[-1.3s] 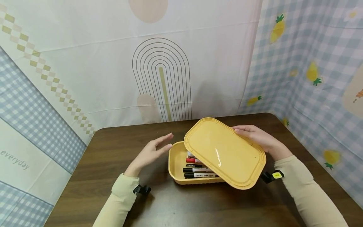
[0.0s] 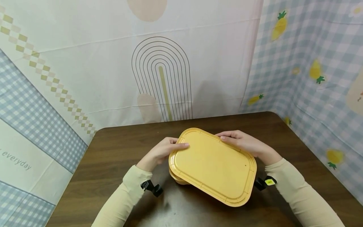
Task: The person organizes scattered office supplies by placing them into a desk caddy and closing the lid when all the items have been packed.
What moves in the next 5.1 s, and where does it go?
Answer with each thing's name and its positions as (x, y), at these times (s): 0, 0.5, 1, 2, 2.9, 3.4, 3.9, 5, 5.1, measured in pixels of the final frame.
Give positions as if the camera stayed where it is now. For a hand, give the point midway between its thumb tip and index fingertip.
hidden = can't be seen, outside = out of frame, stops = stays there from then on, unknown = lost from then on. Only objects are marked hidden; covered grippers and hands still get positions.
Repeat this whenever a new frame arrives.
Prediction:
yellow plastic lid: (213, 166) (212, 167) (210, 163) (194, 148) (198, 140) (198, 137) (197, 130) stops
left hand: (190, 147) (189, 148) (188, 146) (170, 138) (162, 130) (163, 130) (162, 127) (165, 132) (165, 133)
right hand: (218, 138) (217, 139) (220, 138) (229, 139) (233, 131) (232, 127) (232, 123) (233, 129) (234, 129)

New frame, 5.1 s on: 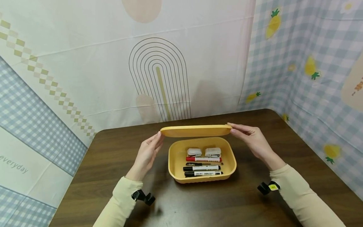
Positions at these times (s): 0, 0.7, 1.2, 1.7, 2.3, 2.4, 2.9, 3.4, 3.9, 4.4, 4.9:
yellow plastic lid: (196, 131) (198, 135) (200, 141) (202, 148) (202, 154) (202, 155) (202, 157) (203, 157) (203, 156) (200, 155) (197, 154)
left hand: (164, 133) (166, 138) (167, 144) (168, 151) (168, 157) (169, 159) (172, 163) (172, 161) (175, 155) (172, 153) (171, 146)
right hand: (231, 127) (233, 130) (235, 133) (235, 139) (233, 144) (232, 144) (232, 145) (232, 145) (231, 141) (227, 140) (221, 137)

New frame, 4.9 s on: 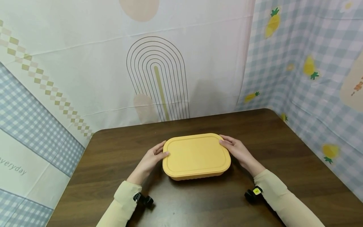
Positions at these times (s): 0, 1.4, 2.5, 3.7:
left hand: (169, 147) (170, 142) (169, 151) (168, 157)
right hand: (220, 138) (218, 135) (221, 143) (223, 151)

